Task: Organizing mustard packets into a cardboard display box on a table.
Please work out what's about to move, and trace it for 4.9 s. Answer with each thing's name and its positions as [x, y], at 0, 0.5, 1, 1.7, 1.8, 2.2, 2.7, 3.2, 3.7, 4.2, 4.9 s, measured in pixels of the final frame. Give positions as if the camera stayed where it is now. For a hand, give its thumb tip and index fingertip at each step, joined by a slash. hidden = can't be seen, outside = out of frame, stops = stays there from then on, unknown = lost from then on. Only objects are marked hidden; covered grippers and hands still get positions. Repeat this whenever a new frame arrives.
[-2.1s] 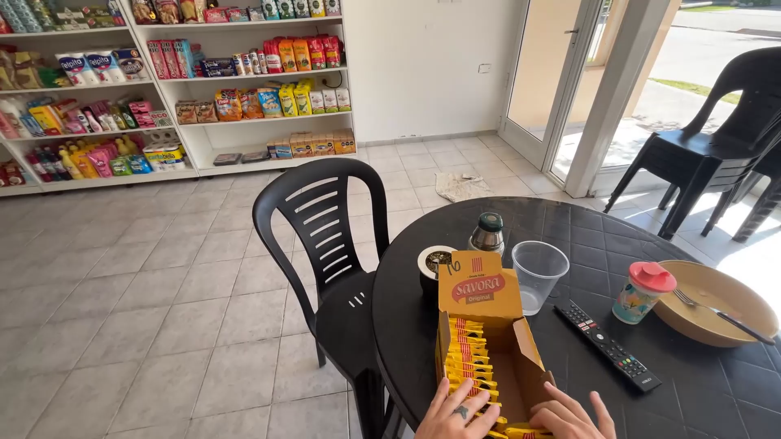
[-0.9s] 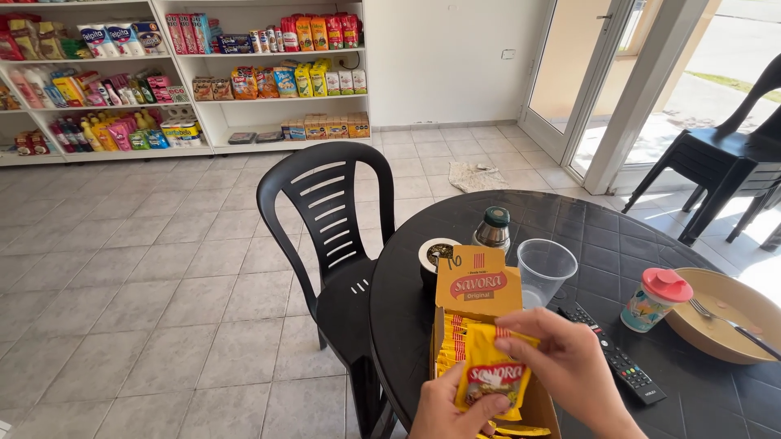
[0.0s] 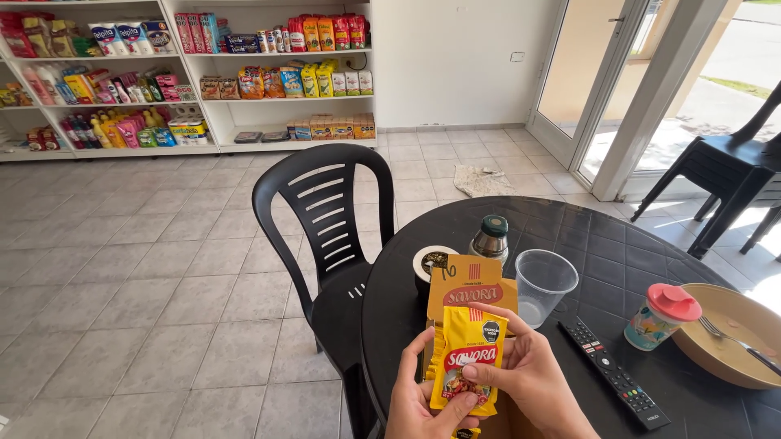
yellow Savora mustard packet: [469, 361] [477, 364] [592, 397] outside stops
yellow Savora mustard packet: hidden hidden outside outside [526, 438] [491, 378] [501, 342] [509, 362] [514, 366] [513, 368] [567, 372]
left hand: [479, 383]/[441, 337] [488, 396]/[445, 335] outside [536, 438]/outside [512, 414]/[507, 414] [473, 340]/[463, 320] [500, 372]/[484, 362] [505, 394]/[494, 384] [510, 397]/[498, 386] [512, 397]/[499, 392] outside
right hand: [464, 367]/[470, 314] [476, 352]/[468, 333] [582, 383]/[589, 371] [549, 388]/[537, 357] [533, 400]/[505, 364] [489, 392]/[476, 334] [502, 340]/[500, 311] [536, 316]/[511, 324] [544, 317]/[517, 322] [505, 363]/[500, 328] [554, 357]/[563, 349]

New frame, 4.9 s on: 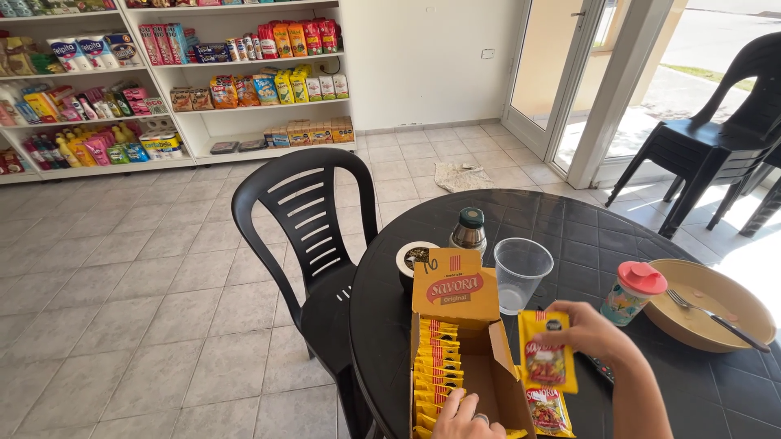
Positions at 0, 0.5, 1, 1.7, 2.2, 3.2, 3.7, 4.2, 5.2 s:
yellow Savora mustard packet: [547, 351] [533, 388] [543, 400] [543, 400] [543, 400] [543, 400] [543, 400] [543, 400] hidden
yellow Savora mustard packet: [510, 433] [511, 426] [471, 355] [496, 323] [502, 350] [497, 360] [564, 318] [531, 378] [535, 383]
left hand: [511, 435]/[492, 429] [529, 427]/[489, 409] [455, 319]/[455, 301] [492, 347]/[471, 324] [506, 382]/[477, 348] [496, 378]/[471, 350] [476, 432]/[458, 410] outside [471, 335]/[460, 319]
right hand: [534, 338]/[543, 330] [520, 377]/[537, 355] [494, 373]/[480, 316] [477, 348]/[473, 314] [502, 313]/[487, 323] [505, 323]/[483, 325] [579, 306]/[576, 297] [515, 362]/[522, 355] [462, 377]/[459, 349]

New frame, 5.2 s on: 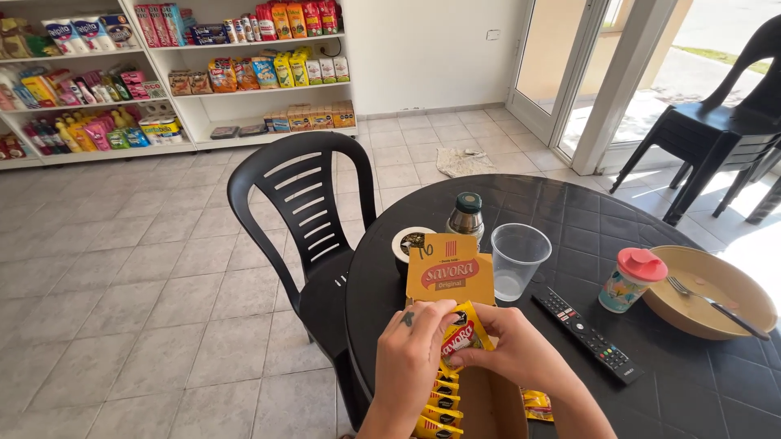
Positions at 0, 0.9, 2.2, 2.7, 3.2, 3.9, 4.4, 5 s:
yellow Savora mustard packet: [463, 338] [471, 322] [488, 344] [562, 319] [536, 321] [525, 363] [522, 367] hidden
yellow Savora mustard packet: hidden hidden hidden hidden hidden [446, 417] [442, 405] [438, 344]
left hand: [459, 323]/[447, 306] [471, 348]/[461, 340] [464, 378]/[444, 351] outside/[440, 424] [474, 437]/[440, 422] [450, 415]/[435, 396] [432, 390]/[416, 376] [452, 378]/[428, 352]
right hand: [449, 365]/[447, 337] [487, 300]/[468, 306] [501, 297]/[483, 311] [589, 277]/[567, 278] [549, 288]/[539, 295] [518, 350]/[516, 334] [496, 367]/[484, 342] [437, 359]/[436, 328]

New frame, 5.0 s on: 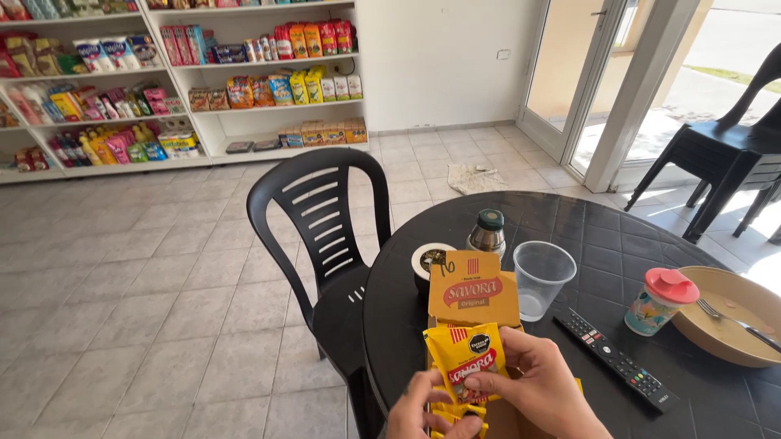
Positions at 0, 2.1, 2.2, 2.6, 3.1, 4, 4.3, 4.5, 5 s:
yellow Savora mustard packet: [470, 366] [545, 356] [546, 366] [545, 375] [545, 375] hidden hidden hidden hidden
yellow Savora mustard packet: hidden hidden hidden hidden [450, 408] [491, 379] [498, 387] stops
right hand: [466, 381]/[464, 347] [541, 328]/[535, 326] [535, 340]/[532, 335] [529, 347]/[540, 329] [457, 424]/[442, 353] [519, 341]/[498, 334] [533, 343]/[523, 353] stops

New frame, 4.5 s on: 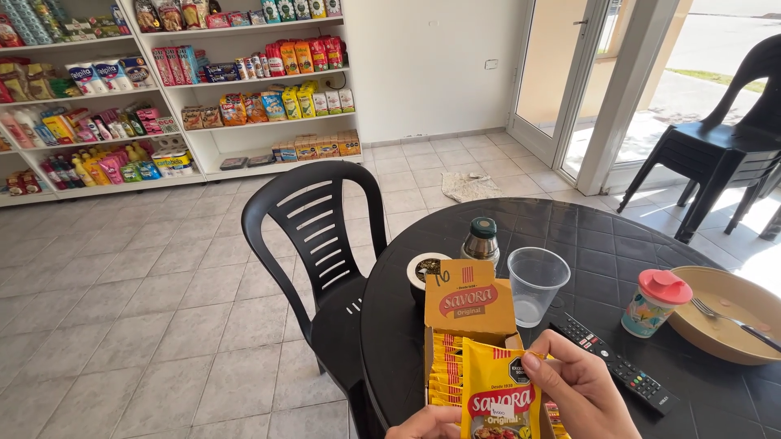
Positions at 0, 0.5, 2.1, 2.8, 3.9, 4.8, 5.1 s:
yellow Savora mustard packet: [502, 400] [492, 389] [546, 385] [599, 407] stops
right hand: [534, 355]/[525, 367] [533, 349]/[527, 364] [535, 338]/[538, 350] [536, 338]/[546, 341] [478, 389]/[469, 364] [478, 387]/[468, 365] [483, 369]/[471, 369]

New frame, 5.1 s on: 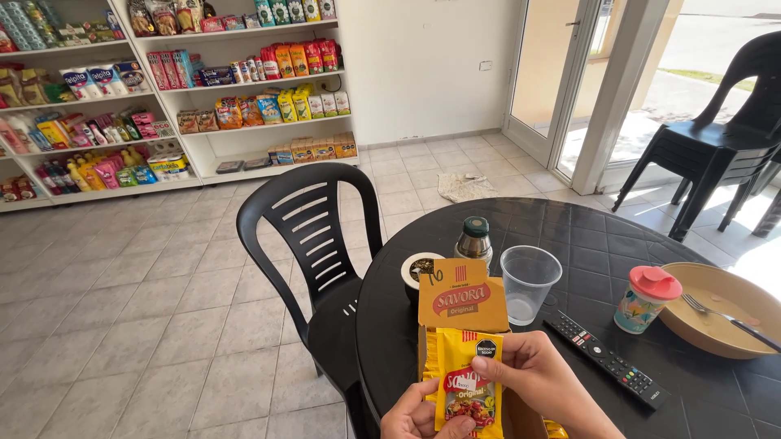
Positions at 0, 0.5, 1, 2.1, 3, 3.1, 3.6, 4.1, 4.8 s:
yellow Savora mustard packet: [470, 384] [475, 388] [540, 334] [547, 371] [629, 392] stops
yellow Savora mustard packet: hidden hidden hidden [479, 429] [479, 409] [476, 402] [470, 385] [479, 384] [586, 357]
left hand: [473, 409]/[454, 386] [477, 414]/[461, 388] [511, 438]/[482, 418] [501, 425]/[467, 408] [475, 408]/[465, 388] [474, 405]/[458, 381] [480, 403]/[432, 359] [490, 425]/[454, 367] outside/[467, 419]
right hand: [475, 363]/[464, 364] [490, 338]/[469, 364] [565, 301]/[540, 309] [522, 353]/[540, 344] [460, 425]/[458, 403] [465, 416]/[474, 404] [472, 381]/[477, 366] [490, 351]/[490, 368] [584, 332]/[586, 331]

